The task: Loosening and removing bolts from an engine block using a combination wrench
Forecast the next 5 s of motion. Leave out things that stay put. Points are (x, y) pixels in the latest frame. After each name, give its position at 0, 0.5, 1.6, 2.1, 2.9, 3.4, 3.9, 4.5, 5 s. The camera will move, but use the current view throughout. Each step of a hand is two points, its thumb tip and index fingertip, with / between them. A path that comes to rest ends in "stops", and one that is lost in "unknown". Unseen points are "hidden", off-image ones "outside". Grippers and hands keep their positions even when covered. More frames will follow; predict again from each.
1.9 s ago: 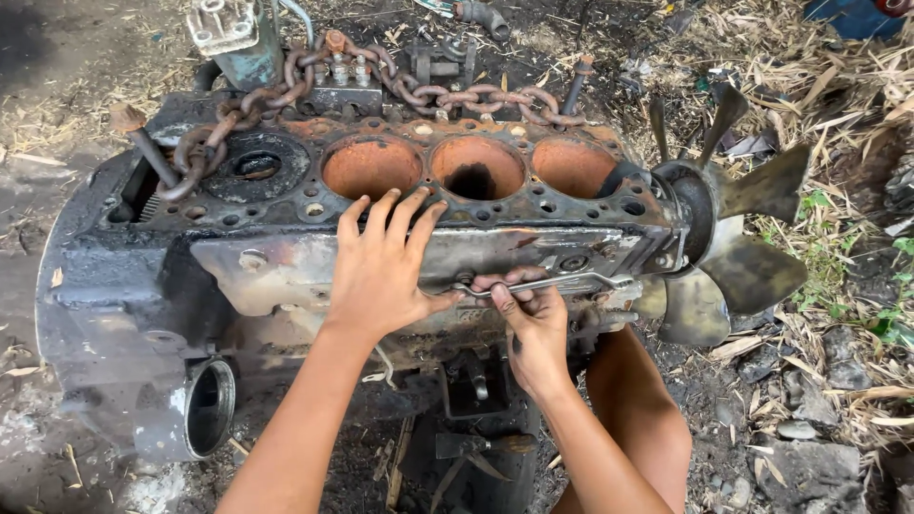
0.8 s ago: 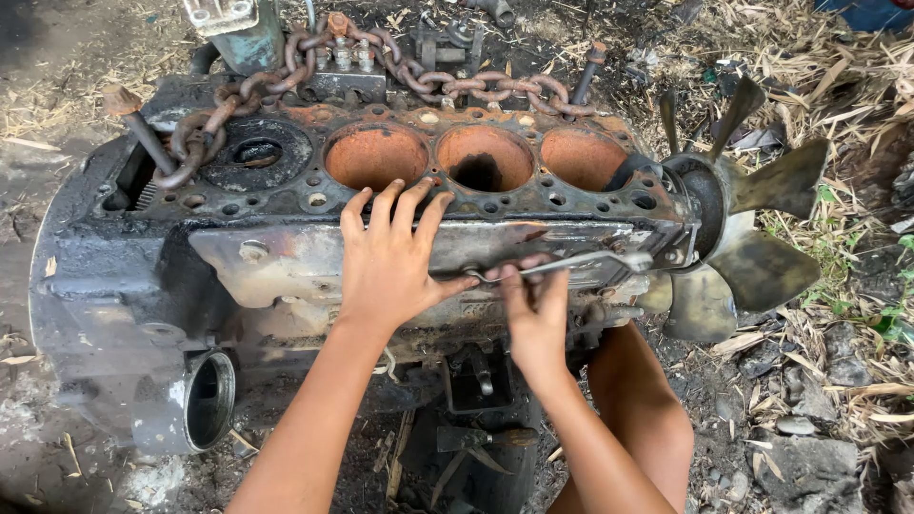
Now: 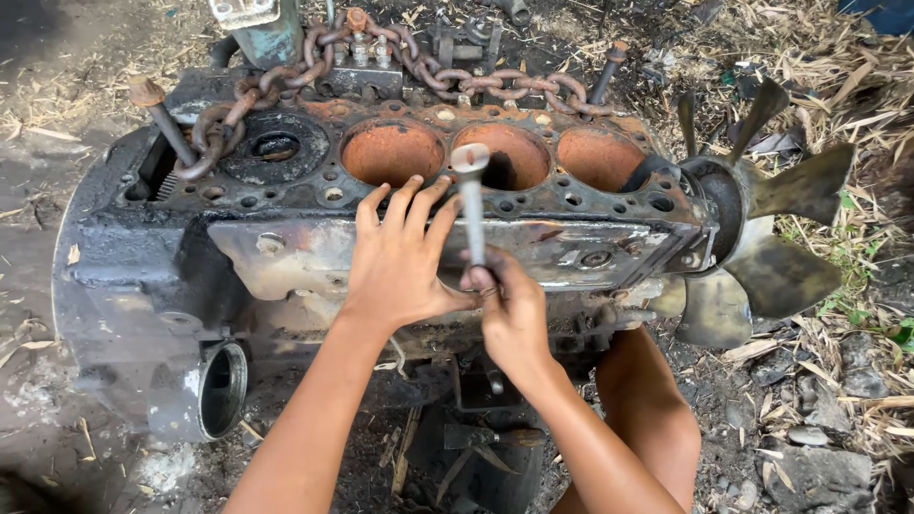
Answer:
silver offset ring wrench: (473, 221) (560, 284) (415, 275) (444, 246) (532, 271) (514, 277) (508, 280) (498, 275) (497, 279)
left hand: (483, 285)/(464, 193) (482, 279)/(466, 194) (459, 283)/(461, 194) (476, 281)/(465, 195) (487, 295)/(466, 195) (475, 281)/(467, 196) (474, 282)/(468, 197) (472, 289)/(468, 197) (470, 294)/(468, 198)
right hand: (476, 271)/(464, 258) (536, 282)/(544, 276) (463, 283)/(445, 272) (472, 266)/(457, 259) (515, 283)/(508, 286) (488, 273)/(485, 298) (487, 269)/(486, 288) (478, 279)/(485, 294) (475, 281)/(493, 290)

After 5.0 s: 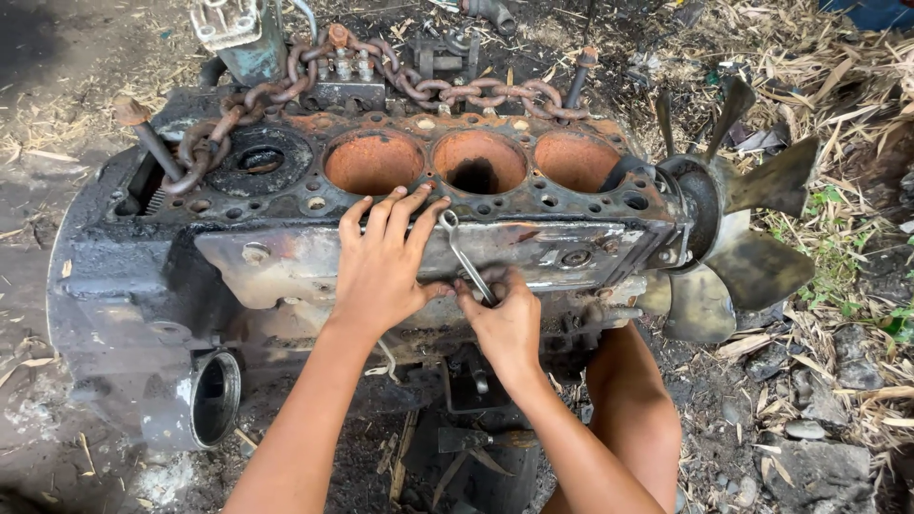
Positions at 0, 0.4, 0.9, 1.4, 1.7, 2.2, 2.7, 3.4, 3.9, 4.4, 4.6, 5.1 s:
silver offset ring wrench: (478, 278) (477, 278) (477, 279) (475, 277) (476, 282) (479, 282) (496, 293) (495, 296) (494, 291) (488, 289) (489, 290) (499, 273)
short hex bolt with washer: hidden hidden hidden hidden hidden hidden (472, 281) (464, 276) (338, 213) hidden hidden hidden
left hand: (452, 294)/(443, 200) (453, 293)/(444, 199) (450, 293)/(444, 200) (452, 293)/(443, 200) (452, 291)/(442, 200) (455, 292)/(445, 200) (456, 290)/(450, 202) (466, 293)/(456, 270) (353, 222)/(346, 198) (174, 194)/(164, 190) (183, 199)/(174, 190) (188, 198)/(161, 174)
right hand: (456, 280)/(475, 289) (458, 282)/(469, 291) (461, 279)/(470, 298) (457, 280)/(468, 298) (457, 284)/(473, 294) (463, 295)/(479, 296) (479, 305)/(483, 307) (479, 299)/(475, 298) (479, 303)/(472, 294) (475, 303)/(470, 293) (476, 301)/(471, 292) (499, 289)/(490, 281)

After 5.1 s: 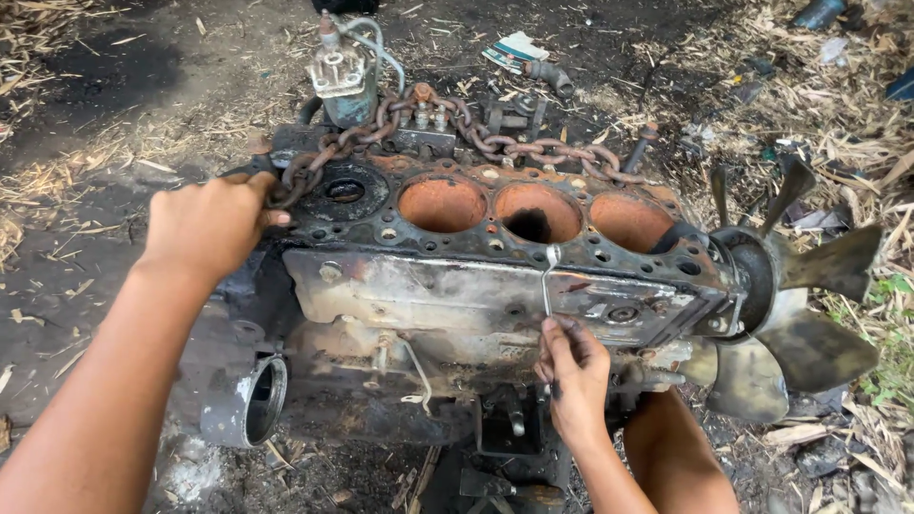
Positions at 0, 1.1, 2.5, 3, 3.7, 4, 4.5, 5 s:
silver offset ring wrench: (548, 314) (507, 270) (421, 242) (406, 241) (393, 237) (386, 234) (380, 237) (364, 233)
short hex bolt with washer: (330, 271) (330, 271) (330, 271) (330, 271) (361, 256) (357, 256) (360, 262) hidden
left hand: (278, 215)/(258, 192) (367, 308)/(375, 232) (373, 277)/(375, 241) (372, 281)/(378, 240) (367, 279)/(374, 238) (360, 276)/(367, 235) (355, 281)/(362, 236) (355, 279)/(359, 236)
right hand: (548, 330)/(539, 321) (523, 254)/(481, 262) (441, 218)/(405, 239) (540, 179)/(455, 189) (520, 136)/(452, 174) (531, 150)/(451, 183) (415, 133)/(350, 180) (413, 127)/(354, 182)

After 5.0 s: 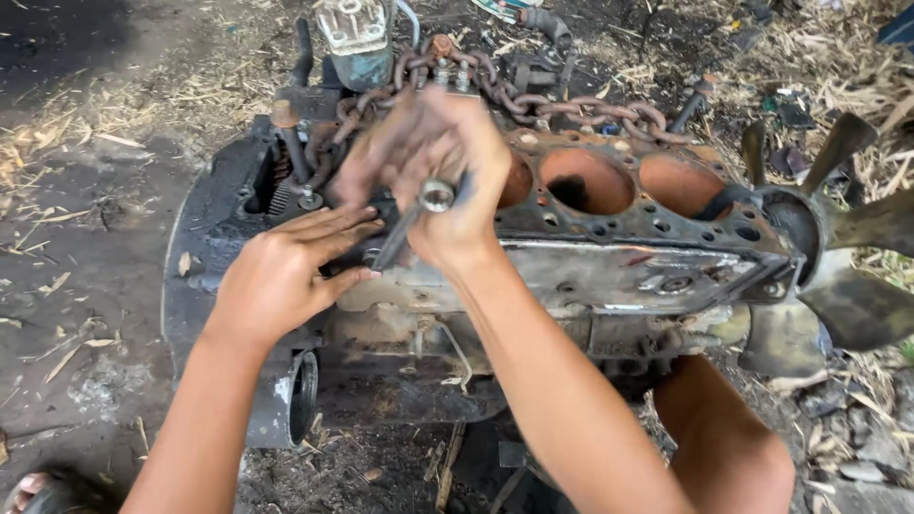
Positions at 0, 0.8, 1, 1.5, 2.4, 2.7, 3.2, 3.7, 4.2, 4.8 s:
silver offset ring wrench: (401, 228) (281, 215) (275, 213) (294, 227) (281, 231) (270, 234) (248, 276) (241, 274) (270, 248) (283, 226)
left hand: (361, 272)/(362, 223) (332, 274)/(336, 239) (329, 265)/(313, 226) (356, 283)/(348, 226) (250, 196)/(253, 189) (231, 222)/(233, 211) (193, 306)/(169, 270) (168, 278)/(141, 277) (230, 222)/(211, 222) (252, 193)/(215, 191)
right hand: (459, 96)/(386, 166) (257, 69)/(167, 177) (258, 149)/(199, 193) (450, 355)/(436, 328) (351, 297)/(393, 193) (347, 282)/(384, 188) (349, 282)/(378, 188) (351, 281)/(374, 189) (352, 286)/(376, 189) (352, 279)/(374, 190)

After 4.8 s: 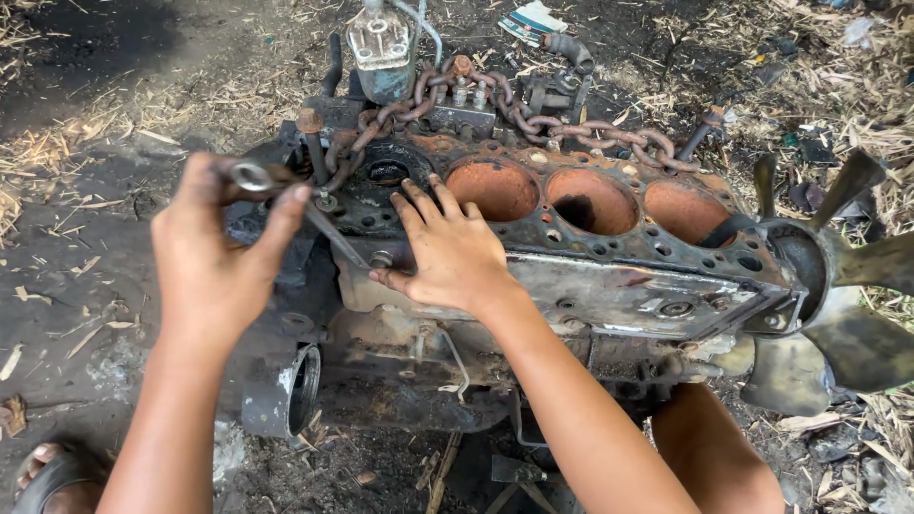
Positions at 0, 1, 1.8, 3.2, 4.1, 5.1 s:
silver offset ring wrench: (318, 220) (274, 246) (304, 250) (427, 218) (267, 261) (451, 259)
left hand: (293, 188)/(262, 183) (225, 226)/(209, 217) (226, 186)/(259, 202) (486, 190)/(446, 231) (131, 217)/(170, 246) (549, 239)/(510, 256)
right hand: (377, 276)/(404, 194) (377, 279)/(401, 195) (382, 296)/(396, 195) (406, 273)/(411, 242) (371, 286)/(388, 191) (375, 283)/(385, 196)

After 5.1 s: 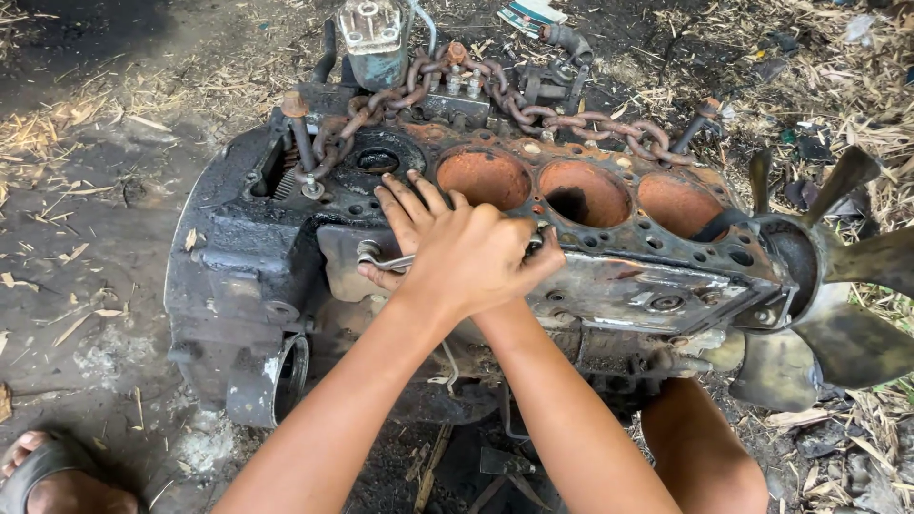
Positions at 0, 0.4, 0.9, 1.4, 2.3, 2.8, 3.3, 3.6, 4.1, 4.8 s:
silver offset ring wrench: (446, 258) (439, 266) (256, 260) (256, 249) (374, 200) (491, 181) stops
left hand: (545, 239)/(505, 256) (513, 239)/(486, 260) (160, 223)/(160, 260) (184, 210)/(177, 233) (302, 206)/(294, 206) (372, 268)/(342, 274) (369, 257)/(347, 274) (343, 251)/(370, 285) (351, 253)/(370, 281) (367, 263)/(355, 282)
right hand: (368, 282)/(380, 194) (382, 247)/(397, 231) (365, 271)/(380, 191) (360, 272)/(383, 192) (425, 219)/(441, 222) (503, 197)/(511, 194) stops

